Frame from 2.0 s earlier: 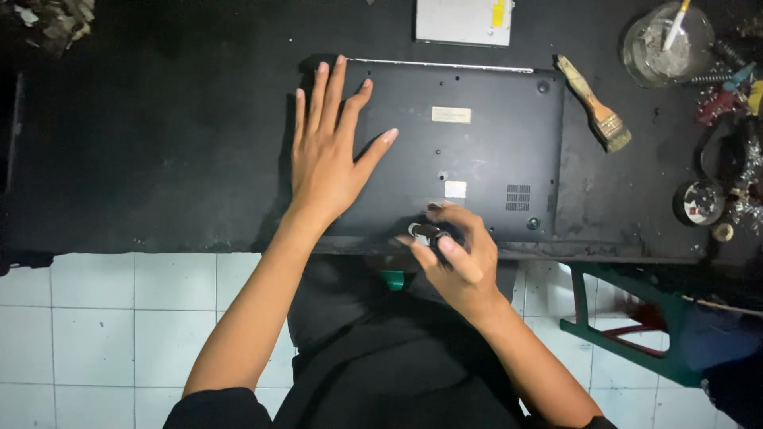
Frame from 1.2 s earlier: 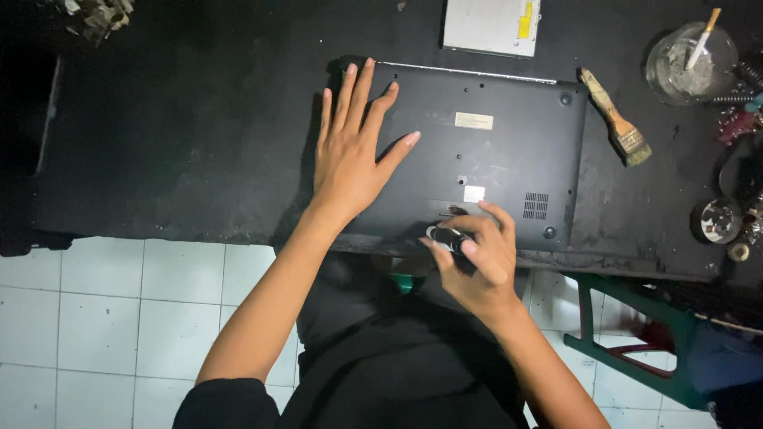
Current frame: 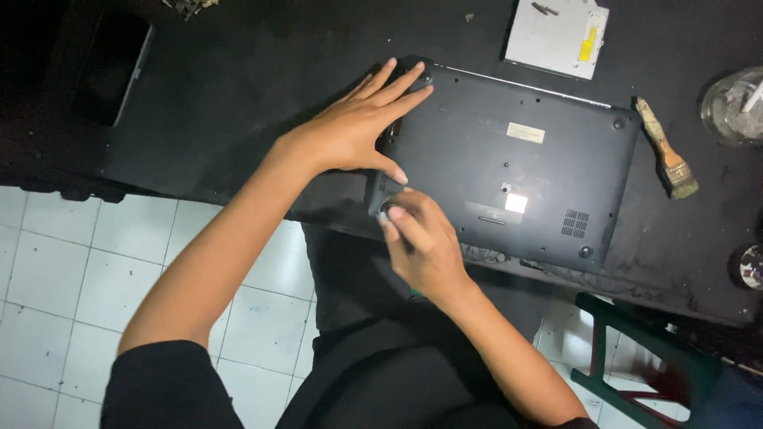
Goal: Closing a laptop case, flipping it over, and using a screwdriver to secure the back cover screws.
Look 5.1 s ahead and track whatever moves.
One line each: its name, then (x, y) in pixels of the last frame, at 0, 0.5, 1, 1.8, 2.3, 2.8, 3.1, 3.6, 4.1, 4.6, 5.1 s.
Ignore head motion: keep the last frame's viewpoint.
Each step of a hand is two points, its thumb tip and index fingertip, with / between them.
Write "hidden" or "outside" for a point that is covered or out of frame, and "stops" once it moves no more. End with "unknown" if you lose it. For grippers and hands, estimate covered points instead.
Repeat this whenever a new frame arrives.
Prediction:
black and white screwdriver: (387, 213) (384, 206) (441, 106) (414, 109) (438, 18) (451, 18) (509, 22) (466, 50) (478, 44) outside (671, 224)
left hand: (399, 184)/(432, 88) (401, 183)/(432, 79) (400, 184)/(430, 76) (404, 182)/(423, 95) (399, 184)/(416, 104) (399, 185)/(417, 102) (402, 184)/(427, 86) (401, 185)/(437, 83) (402, 181)/(439, 82) (399, 182)/(437, 82) (516, 48)/(526, 25)
right hand: (390, 220)/(394, 210) (397, 211)/(383, 207) (417, 128)/(470, 85) (400, 131)/(416, 94) (421, 47)/outside (426, 47)/outside (475, 49)/outside (462, 76)/(477, 25) (464, 75)/(495, 15) outside (650, 240)/(705, 214)

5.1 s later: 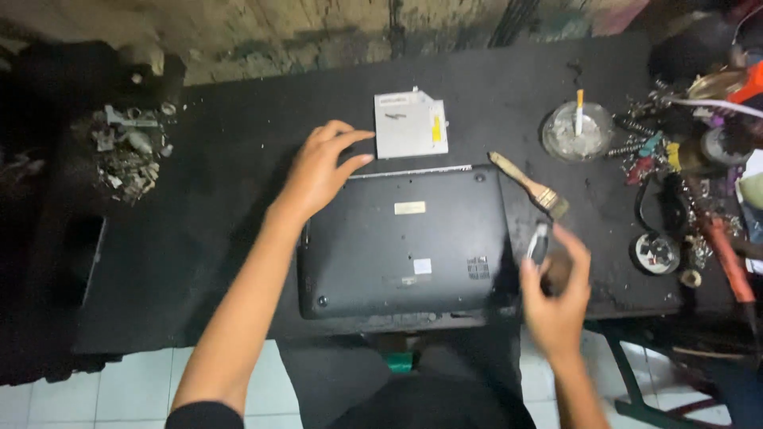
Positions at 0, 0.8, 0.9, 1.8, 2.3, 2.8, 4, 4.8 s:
black and white screwdriver: (538, 245) (482, 357) (480, 355) (482, 351) (482, 350) (485, 351) (494, 268) (445, 264)
silver optical drive with yellow label: (410, 124) (410, 124) (410, 124) (412, 123) (415, 118) (417, 100) (427, 267) (424, 265)
thin dark metal strips: (395, 117) (407, 118) (408, 120) hidden hidden hidden (346, 131) (346, 131)
left hand: (367, 156)/(371, 137) (402, 118)/(398, 118) (398, 121)/(396, 123) (403, 140)/(384, 80) (407, 140)/(387, 85) (386, 127)/(362, 102) (409, 270)/(413, 261) (406, 265)/(414, 258)
right hand: (531, 264)/(555, 231) (474, 371)/(493, 347) (474, 369)/(492, 346) (476, 364)/(492, 342) (474, 365)/(493, 341) (477, 366)/(495, 342) (476, 267)/(544, 275) (424, 285)/(461, 270)

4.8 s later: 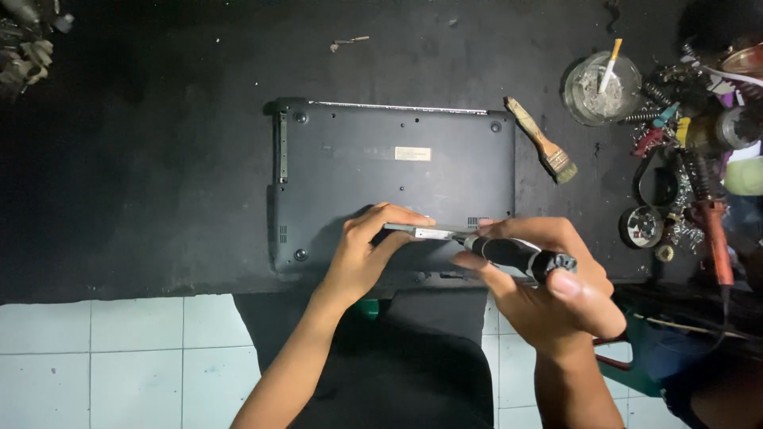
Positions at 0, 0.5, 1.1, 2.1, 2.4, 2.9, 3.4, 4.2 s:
black and white screwdriver: (510, 254) (507, 260) (514, 261) (523, 256) (549, 250) (526, 95) (461, 88) hidden
silver optical drive with yellow label: (434, 231) (434, 233) (446, 235) (450, 236) (449, 236) (464, 251) stops
left hand: (414, 231)/(425, 223) (440, 256)/(433, 221) (460, 249)/(458, 234) (457, 247)/(459, 233) (459, 248)/(459, 233) (459, 271)/(460, 256) stops
right hand: (461, 269)/(559, 275) (465, 264)/(560, 280) (485, 263)/(565, 282) (492, 256)/(580, 279) (523, 240)/(626, 264) (498, 88)/(538, 87) (448, 86)/(477, 76) (451, 104)/(415, 68)

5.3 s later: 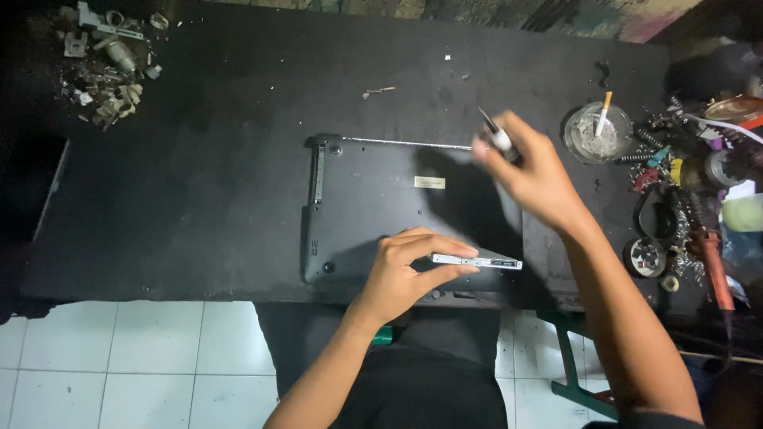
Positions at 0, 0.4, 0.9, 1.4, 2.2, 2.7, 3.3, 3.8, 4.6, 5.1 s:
black and white screwdriver: (500, 137) (523, 261) (509, 263) (539, 158) (586, 259) (601, 290) (541, 244) (535, 247) (536, 217) (493, 166)
silver optical drive with yellow label: (477, 259) (471, 254) (468, 258) (478, 254) (442, 217) (419, 223) (416, 226) (422, 209) (412, 228) (411, 227)
small silver bracket: (472, 261) (470, 258) (462, 262) (516, 137) (480, 121) stops
left hand: (474, 270)/(478, 255) (473, 266)/(472, 251) (472, 270)/(472, 252) (475, 266)/(471, 252) (426, 197)/(433, 183) (418, 205)/(411, 182) (410, 247)/(407, 188) (420, 229)/(437, 233) (429, 250)/(433, 229) (441, 227)/(429, 185)
right hand: (473, 153)/(482, 147) (487, 271)/(486, 251) (481, 266)/(487, 252) (519, 163)/(526, 159) (605, 233)/(595, 212) (573, 276)/(547, 260) (507, 239)/(502, 221) (501, 245)/(522, 223) (507, 217)/(527, 205) (470, 174)/(534, 141)

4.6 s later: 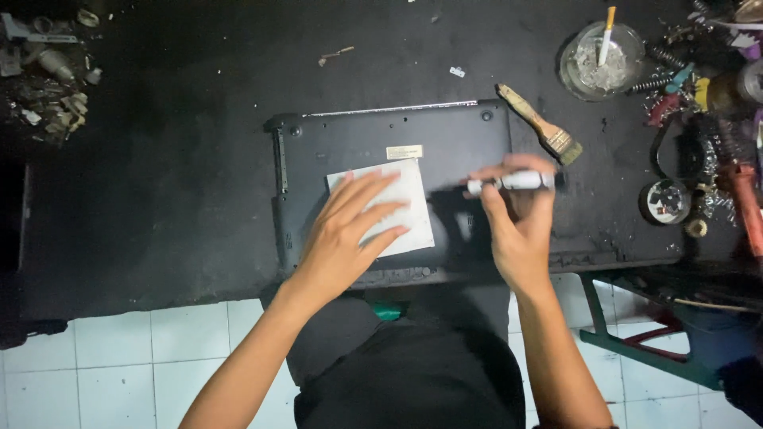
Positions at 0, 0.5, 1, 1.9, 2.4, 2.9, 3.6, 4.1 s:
black and white screwdriver: (520, 181) (467, 126) (464, 127) (460, 131) (450, 137) (455, 137) (458, 139) (463, 134)
left hand: (406, 231)/(408, 208) (421, 201)/(402, 157) (423, 195)/(404, 156) stops
right hand: (487, 184)/(509, 168) (444, 138)/(509, 90) (439, 137)/(496, 94) (439, 142)/(480, 112) (435, 152)/(466, 120) (428, 143)/(473, 120) (430, 147)/(479, 127) (430, 143)/(483, 122)

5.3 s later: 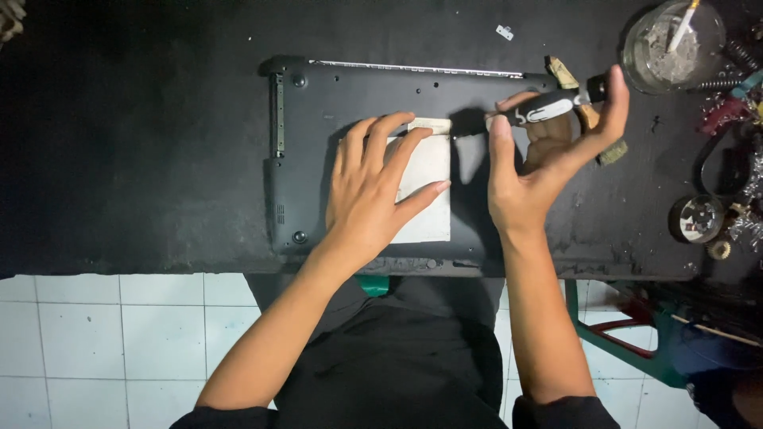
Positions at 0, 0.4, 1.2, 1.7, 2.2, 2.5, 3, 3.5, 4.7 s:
black and white screwdriver: (542, 108) (587, 129) (588, 124) (588, 119) (578, 116) (583, 114) (618, 146) (508, 197) (478, 224)
silver optical drive with yellow label: (402, 189) (410, 189) (412, 194) (412, 194) (412, 194) (407, 187) (412, 166) (411, 163) (411, 158)
left hand: (442, 178)/(427, 134) (453, 172)/(448, 128) (478, 134)/(479, 127) (452, 14)/(455, 12) (408, 175)/(446, 160) (391, 208)/(393, 162) (429, 191)/(432, 157) (437, 192)/(441, 148) (433, 191)/(440, 146)
right hand: (505, 108)/(612, 76) (543, 125)/(668, 107) (541, 122)/(685, 107) (540, 120)/(658, 89) (533, 115)/(667, 90) (539, 108)/(678, 92) (561, 125)/(726, 148) (468, 202)/(564, 179) (464, 227)/(516, 234)

